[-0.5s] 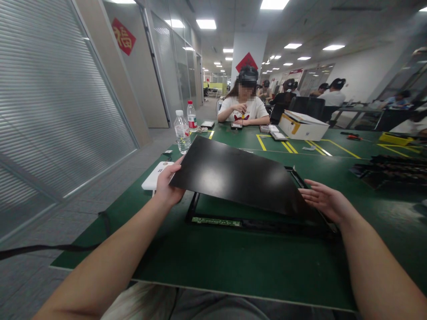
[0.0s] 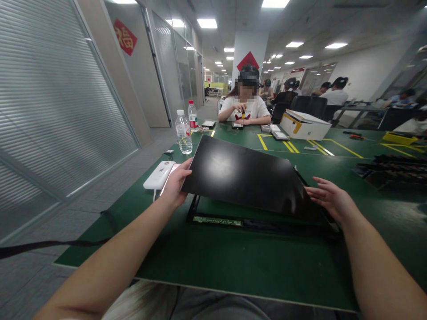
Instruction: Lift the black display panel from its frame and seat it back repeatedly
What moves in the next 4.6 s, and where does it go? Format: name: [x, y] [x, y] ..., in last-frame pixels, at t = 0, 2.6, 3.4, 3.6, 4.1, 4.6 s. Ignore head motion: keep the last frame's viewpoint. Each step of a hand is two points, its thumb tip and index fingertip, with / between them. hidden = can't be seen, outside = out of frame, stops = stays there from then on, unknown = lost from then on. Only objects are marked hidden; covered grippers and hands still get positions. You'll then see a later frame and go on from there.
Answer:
black display panel: [247, 178] [253, 186] stops
left hand: [193, 171]/[201, 156] [208, 184]/[209, 172] stops
right hand: [315, 186]/[312, 179] [311, 190]/[310, 190] [311, 191]/[310, 193] stops

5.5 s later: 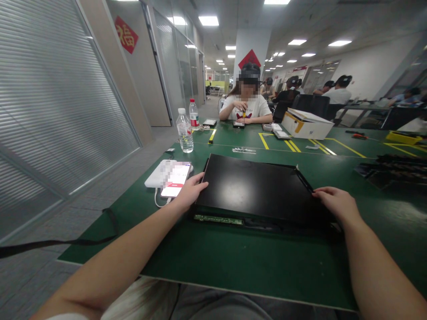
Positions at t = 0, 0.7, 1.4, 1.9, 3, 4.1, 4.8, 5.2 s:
left hand: [210, 184]/[212, 174] [208, 188]/[210, 181] [207, 190]/[208, 182] [208, 192]/[208, 185] [208, 209]/[215, 194] [204, 213]/[218, 206] [205, 213]/[220, 206] [204, 212]/[217, 209]

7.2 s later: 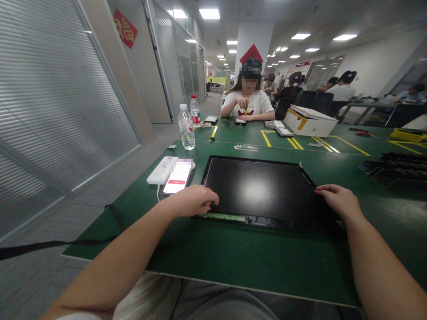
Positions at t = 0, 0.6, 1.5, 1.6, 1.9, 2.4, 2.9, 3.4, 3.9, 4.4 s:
left hand: [205, 207]/[216, 208] [211, 202]/[213, 198] [201, 189]/[207, 186] [200, 189]/[207, 185] [204, 190]/[208, 184] [210, 211]/[218, 194] [209, 209]/[220, 202] [212, 208]/[217, 196] [205, 186]/[208, 186] [201, 186]/[209, 182]

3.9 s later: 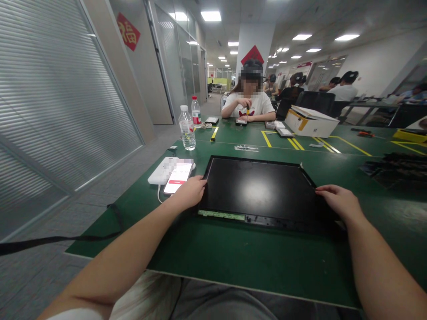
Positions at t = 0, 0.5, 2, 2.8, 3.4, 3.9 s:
left hand: [205, 187]/[208, 186] [201, 186]/[209, 183] [207, 180]/[211, 172] [207, 177]/[205, 168] [214, 181]/[211, 171] [212, 179]/[213, 180]

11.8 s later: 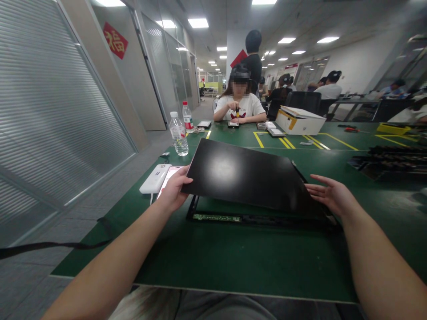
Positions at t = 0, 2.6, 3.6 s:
black display panel: [247, 178] [254, 186] [255, 187]
left hand: [194, 182]/[198, 167] [208, 193]/[205, 182] [208, 193]/[209, 178]
right hand: [316, 179]/[310, 176] [311, 182]/[310, 182] [309, 186]/[308, 185]

